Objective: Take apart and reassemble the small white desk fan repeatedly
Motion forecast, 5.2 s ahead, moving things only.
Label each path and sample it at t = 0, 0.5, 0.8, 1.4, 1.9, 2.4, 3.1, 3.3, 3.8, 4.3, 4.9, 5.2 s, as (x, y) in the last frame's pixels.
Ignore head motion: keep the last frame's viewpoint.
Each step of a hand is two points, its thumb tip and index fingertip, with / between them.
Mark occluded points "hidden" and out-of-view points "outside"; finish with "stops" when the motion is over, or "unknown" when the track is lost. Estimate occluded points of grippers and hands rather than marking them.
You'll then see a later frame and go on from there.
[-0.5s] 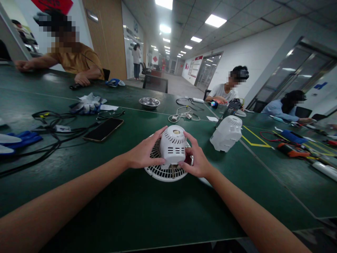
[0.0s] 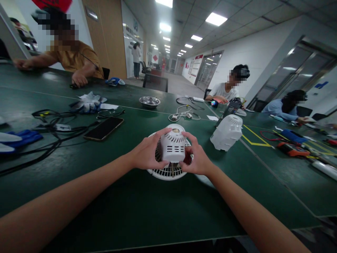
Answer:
white round fan grille with motor: (168, 156) (167, 156) (167, 153) (178, 138) (179, 147) (171, 146) stops
small white vented motor cover: (173, 144) (174, 144) (178, 139) (187, 134) (190, 134) (203, 132) (203, 135) (203, 135) (203, 135) (203, 135) hidden hidden
large white plastic fan housing: (227, 133) (227, 133) (227, 133) (227, 133) (227, 133) (227, 133) (230, 130) (228, 130) (227, 129) (235, 120) (227, 124) (230, 127)
left hand: (167, 162)/(171, 129) (170, 159)/(169, 128) (162, 139)/(160, 123) (158, 134)/(160, 132) (161, 138)/(160, 140) (157, 140)/(155, 144) stops
right hand: (180, 164)/(181, 133) (178, 164)/(183, 131) (183, 151)/(190, 126) (194, 140)/(184, 139) (196, 134)/(201, 130) (203, 138)/(210, 135) (222, 133)/(238, 131) (222, 133)/(236, 131) (218, 136)/(232, 133) (221, 130)/(233, 129) (219, 132)/(231, 129) (225, 132)/(241, 127)

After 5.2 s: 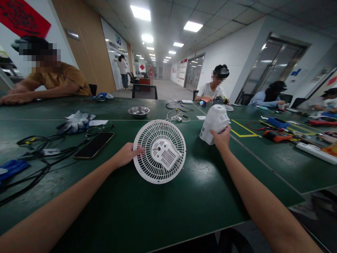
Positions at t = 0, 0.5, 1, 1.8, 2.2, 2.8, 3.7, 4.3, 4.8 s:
white round fan grille with motor: (160, 151) (160, 151) (161, 151) (161, 150) (162, 146) (153, 161) (155, 161) (154, 161) (154, 164)
small white vented motor cover: hidden hidden (179, 134) (176, 136) (176, 136) (176, 136) (179, 135) (165, 140) (163, 145)
left hand: (146, 149)/(145, 154) (145, 149)/(146, 152) (146, 147)/(147, 149) (145, 148)/(146, 151) (141, 140)/(145, 149) (142, 142)/(144, 149) (142, 142)/(144, 149) (142, 142)/(144, 149) (153, 156)/(154, 141)
right hand: (211, 130)/(225, 123) (219, 124)/(235, 118) (182, 140)/(187, 132) (173, 145)/(166, 151) (173, 144)/(169, 142) (168, 161)/(167, 146) (188, 133)/(181, 137) (172, 149)/(178, 133) (170, 154)/(173, 135)

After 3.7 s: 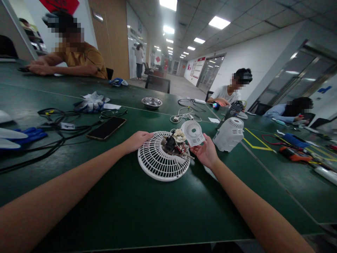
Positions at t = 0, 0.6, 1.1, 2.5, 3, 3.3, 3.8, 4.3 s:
white round fan grille with motor: (164, 155) (163, 156) (165, 158) (163, 167) (163, 166) (165, 161) (167, 160) (167, 159)
small white vented motor cover: (193, 134) (181, 136) (178, 140) (175, 145) (175, 145) (176, 148) (173, 147) (174, 147)
left hand: (155, 134)/(154, 141) (154, 134)/(154, 141) (165, 150)/(167, 135) (167, 159)/(169, 141) (167, 158)/(169, 141) (164, 152)/(169, 130) (168, 166)/(171, 128) (170, 167)/(172, 131)
right hand: (203, 133)/(194, 136) (186, 147)/(194, 131) (183, 152)/(188, 132) (177, 158)/(183, 136) (176, 158)/(183, 135) (177, 164)/(186, 133) (180, 168)/(181, 137) (173, 169)/(181, 136)

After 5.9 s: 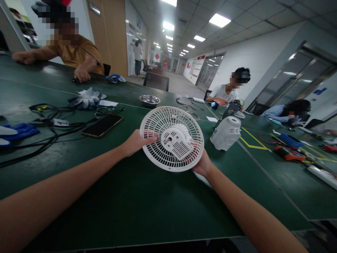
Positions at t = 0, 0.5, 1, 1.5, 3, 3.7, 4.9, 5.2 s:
white round fan grille with motor: (172, 139) (172, 143) (164, 135) stops
small white vented motor cover: (182, 137) (196, 136) (205, 136) (205, 136) hidden hidden (194, 132) (194, 133)
left hand: (157, 140)/(159, 134) (158, 142)/(157, 139) (152, 137)/(151, 135) stops

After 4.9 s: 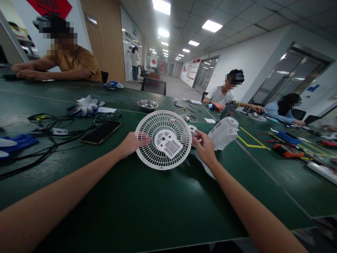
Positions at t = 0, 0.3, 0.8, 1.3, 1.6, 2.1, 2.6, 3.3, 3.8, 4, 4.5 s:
white round fan grille with motor: (163, 140) (163, 140) (164, 139) (163, 140) (163, 139) (164, 139) (173, 132) (167, 144) (159, 153) stops
left hand: (151, 140)/(150, 140) (151, 141)/(150, 139) (151, 140)/(150, 140) (151, 140)/(150, 140) (151, 140)/(150, 139) (151, 139)/(150, 139) (144, 127)/(149, 134) (142, 128)/(151, 134) (149, 137)/(153, 137) stops
right hand: (193, 138)/(195, 131) (191, 139)/(179, 139) (178, 151)/(176, 144) (176, 155)/(174, 147) (176, 153)/(176, 147) (178, 151)/(178, 143) (184, 148)/(188, 136) (181, 154)/(184, 142) (182, 163)/(175, 149) (188, 158)/(181, 146) (189, 144)/(196, 129)

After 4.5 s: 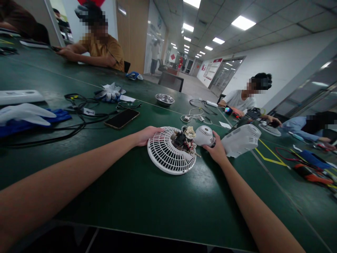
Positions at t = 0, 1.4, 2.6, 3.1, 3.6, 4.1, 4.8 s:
white round fan grille with motor: (172, 150) (171, 160) (171, 159) (177, 154) (179, 153) (178, 153) (179, 148)
small white vented motor cover: (204, 136) (186, 141) (185, 141) (188, 143) (186, 142) (185, 143) (192, 134)
left hand: (165, 131)/(167, 132) (176, 151)/(180, 137) (177, 153)/(179, 137) (176, 148)/(181, 129) (179, 160)/(184, 122) (180, 160)/(186, 125) (173, 135)/(173, 125)
right hand: (203, 145)/(212, 131) (189, 156)/(197, 132) (186, 154)/(195, 131) (187, 157)/(199, 130) (189, 162)/(196, 133) (190, 161)/(194, 134) (196, 148)/(206, 129)

